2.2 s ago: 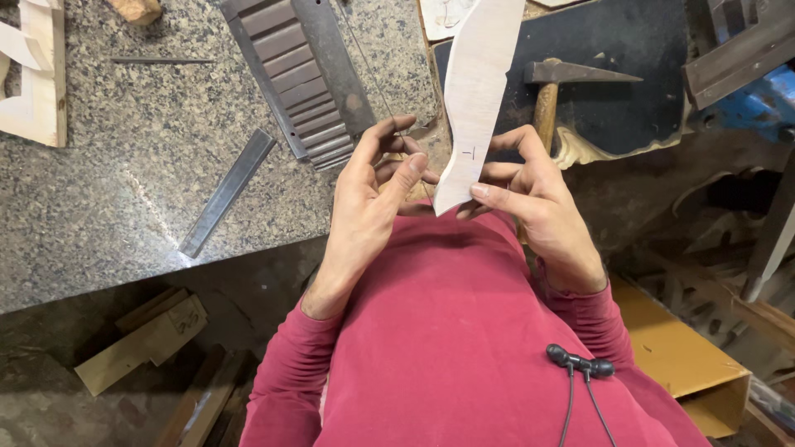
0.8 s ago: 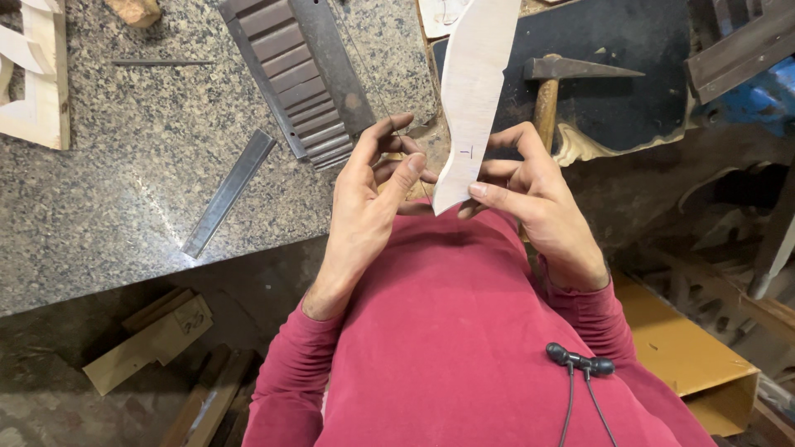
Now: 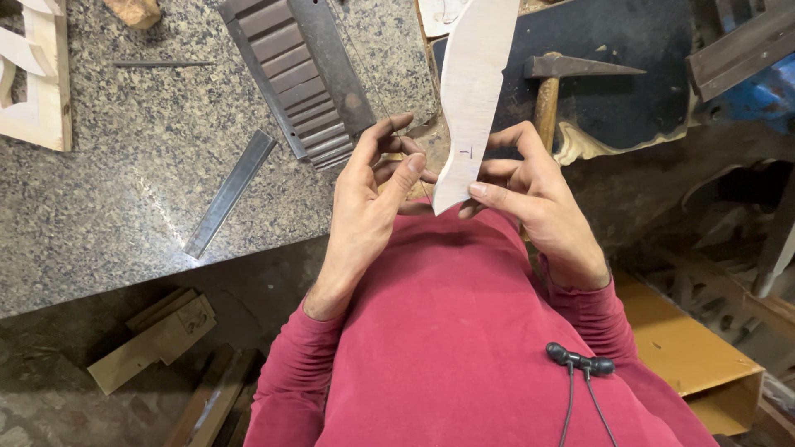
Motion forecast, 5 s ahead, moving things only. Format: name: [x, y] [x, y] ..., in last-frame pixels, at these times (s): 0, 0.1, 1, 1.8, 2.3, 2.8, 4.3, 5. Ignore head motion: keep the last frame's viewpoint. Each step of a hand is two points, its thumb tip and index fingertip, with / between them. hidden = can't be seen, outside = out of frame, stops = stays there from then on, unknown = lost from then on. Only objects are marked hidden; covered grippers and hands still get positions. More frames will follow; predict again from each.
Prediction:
pale wavy wooden template: [475, 81] [474, 81] [472, 79] [467, 75] [465, 75] [462, 76] [479, 21] [479, 21]
long blue steel strip: [370, 75] [370, 75] [368, 84] [364, 84] [362, 86] [361, 90] [341, 89] [391, 45]
left hand: [421, 160]/[411, 116] [419, 160]/[410, 116] [417, 161]/[408, 116] [415, 162]/[401, 117] [415, 163]/[401, 118] [415, 164]/[400, 118] [389, 132]/[373, 102] [469, 168]/[489, 117]
right hand: [477, 182]/[482, 148] [477, 182]/[482, 149] [475, 181]/[482, 147] [473, 178]/[479, 145] [471, 180]/[479, 145] [470, 181]/[477, 145] [496, 141]/[506, 103] [503, 171]/[506, 165]

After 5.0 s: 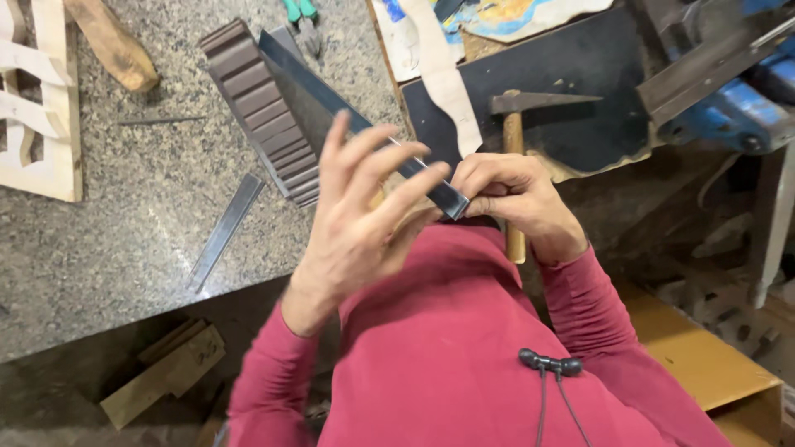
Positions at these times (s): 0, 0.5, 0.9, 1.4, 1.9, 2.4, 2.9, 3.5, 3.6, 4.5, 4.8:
pale wavy wooden template: [441, 75] [441, 75] [441, 75] [441, 75] [441, 75] [441, 75] [441, 75] [441, 75] [441, 75] [423, 178] [454, 185]
long blue steel strip: [354, 122] outside outside outside outside outside [175, 171] [377, 210] [393, 220] [363, 328] [348, 323]
wooden-handled hammer: [513, 139] [513, 139] [513, 139] [513, 139] [513, 139] [513, 139] [513, 139] [561, 153] [569, 179] [569, 179] [598, 171]
left hand: [427, 217]/[432, 177] outside outside outside outside outside [303, 76]/[263, 2] [385, 219]/[368, 177] [402, 231]/[388, 195] [432, 250]/[432, 232] [413, 246]/[415, 229]
right hand: [466, 214]/[467, 208] [553, 40]/[549, 14] outside outside outside outside outside [530, 169]/[545, 141] [484, 194]/[491, 161] [509, 199]/[485, 183] [533, 197]/[546, 174]

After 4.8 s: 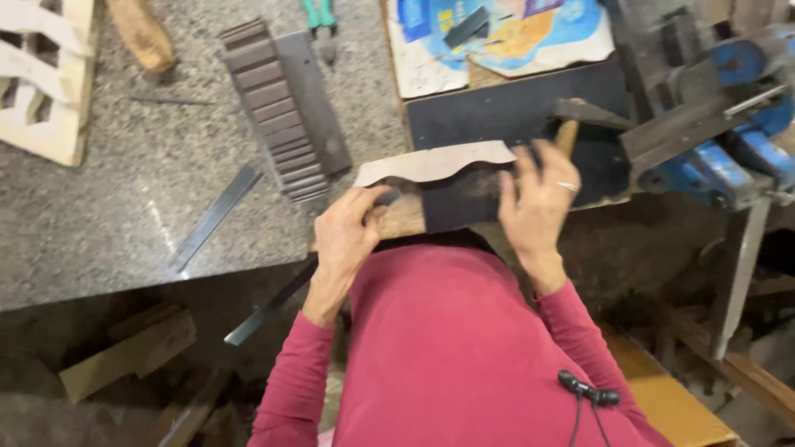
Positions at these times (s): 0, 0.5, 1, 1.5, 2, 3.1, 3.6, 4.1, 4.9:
long blue steel strip: [304, 276] [215, 316] [191, 290] [218, 266] [257, 248] [415, 200] [518, 141] [650, 66] [638, 53]
wooden-handled hammer: [565, 143] [532, 171] [532, 171] [541, 167] [553, 175] stops
grooved steel forming block: [281, 112] [273, 117] [246, 54] [208, 28] stops
flat steel bender handle: [742, 279] [742, 279] [742, 279] [742, 279] [742, 279] [742, 279] [742, 279] [689, 269] [669, 275]
left hand: [382, 208]/[385, 190] [278, 226]/[279, 204] [254, 217]/[260, 189] [288, 199]/[288, 176] [350, 207]/[357, 191] [470, 190]/[492, 171] [468, 185]/[496, 157] [629, 81]/[671, 41] [631, 58]/[674, 34]
right hand: [506, 176]/[519, 152] [329, 214]/[312, 161] [275, 144]/[258, 92] [519, 210]/[549, 186] [502, 197]/[516, 173] [505, 179]/[509, 157] [523, 169]/[530, 148] [688, 307]/[705, 308] [690, 330]/[696, 339]

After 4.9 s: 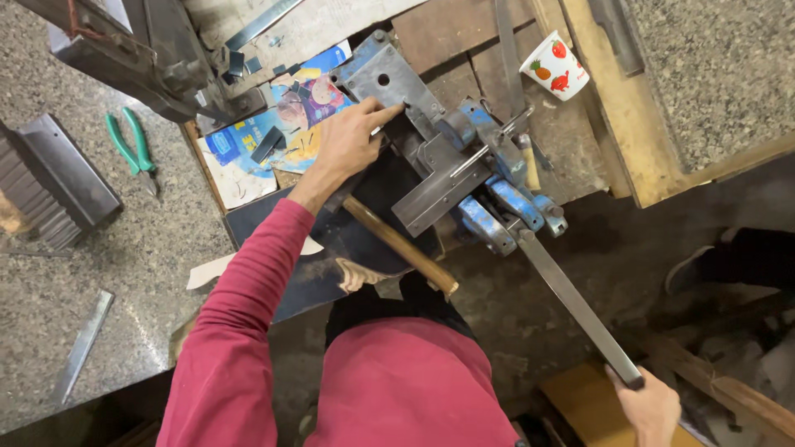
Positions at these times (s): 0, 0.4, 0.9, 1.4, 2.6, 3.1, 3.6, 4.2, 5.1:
long blue steel strip: [376, 130] [372, 133] [376, 134] hidden [289, 284] [150, 354] [192, 297] [188, 290] [281, 217]
flat steel bender handle: [578, 307] [570, 307] [571, 312] [567, 320] [582, 344] [582, 344] [582, 344] [582, 344] [566, 320]
left hand: [374, 135]/[399, 107] [379, 137]/[400, 110] [381, 137]/[397, 115] [383, 132]/[393, 118] [290, 292]/[299, 249] [217, 339]/[223, 322] [234, 296]/[244, 280] [231, 289]/[245, 272] [287, 224]/[300, 191]
right hand: [608, 368]/[624, 376] [602, 369]/[619, 368] [604, 377]/[623, 378] [596, 381]/[611, 378] [400, 295]/[408, 245] [272, 314]/[271, 301] [301, 278]/[296, 260] [302, 274]/[295, 256] [519, 331]/[551, 326]

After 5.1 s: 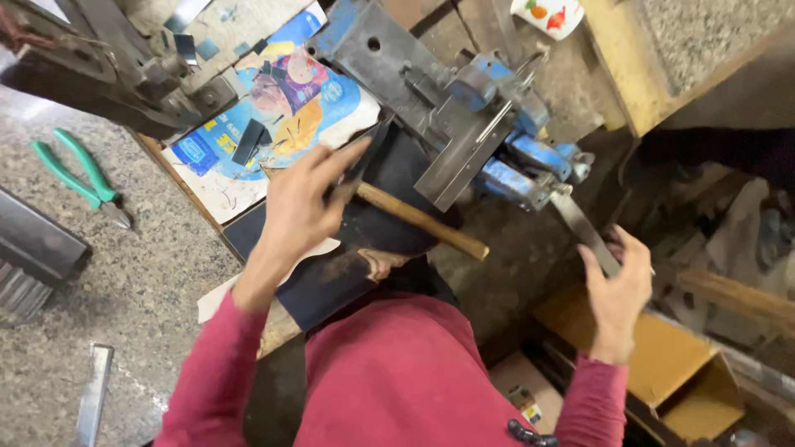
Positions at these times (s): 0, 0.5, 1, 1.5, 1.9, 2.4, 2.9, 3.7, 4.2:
long blue steel strip: [342, 180] [393, 106] [395, 108] [401, 107] [399, 102] [393, 103] [304, 180] [358, 145] [410, 112]
flat steel bender handle: [589, 236] [587, 246] [576, 244] [589, 250] [585, 236] [579, 244] [582, 246] [574, 246] [574, 239]
left hand: [347, 188]/[364, 142] [382, 107]/[418, 69] [380, 104]/[420, 71] [391, 99]/[428, 65] [387, 101]/[423, 65] [383, 106]/[409, 76] [392, 100]/[411, 73] [397, 83]/[407, 64] [405, 129]/[410, 95]
right hand: [583, 249]/[616, 236] [637, 299]/[652, 293] [617, 290]/[629, 286] [630, 302]/[642, 292] [620, 282]/[632, 272] [611, 292]/[623, 279] [605, 295]/[618, 283] [612, 292]/[623, 283] [611, 258]/[622, 245]

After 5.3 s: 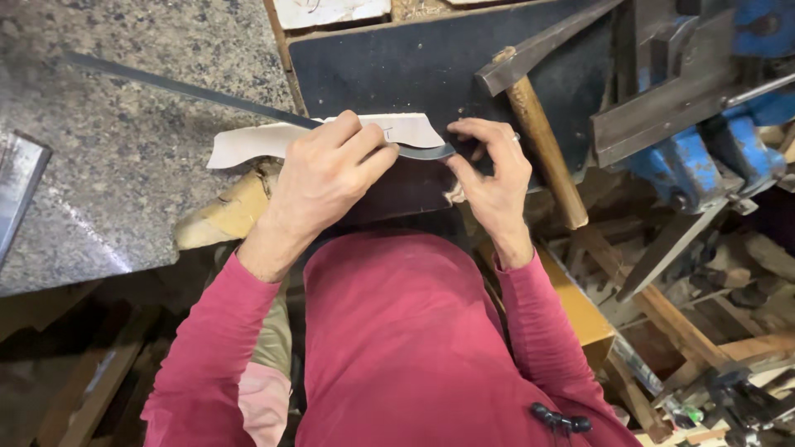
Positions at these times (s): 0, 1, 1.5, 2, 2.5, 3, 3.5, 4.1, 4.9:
long blue steel strip: [267, 112] [259, 80] [258, 84] [272, 80] [258, 93] [262, 85] [262, 81] [257, 209] [622, 95]
flat steel bender handle: [665, 252] [665, 252] [665, 252] [665, 252] [665, 252] [665, 252] [665, 252] [665, 252] [646, 246]
left hand: [377, 164]/[387, 152] [384, 153]/[388, 140] [383, 151]/[387, 139] [385, 149]/[388, 132] [379, 156]/[385, 143] [383, 154]/[387, 146] [366, 147]/[400, 133] [420, 234]/[443, 201] outside
right hand: [450, 157]/[459, 127] [453, 150]/[459, 132] [456, 146]/[460, 131] [453, 139]/[451, 130] [454, 147]/[448, 135] [457, 150]/[444, 135] [457, 150]/[447, 136] [520, 220]/[509, 204] [643, 298]/[652, 302]

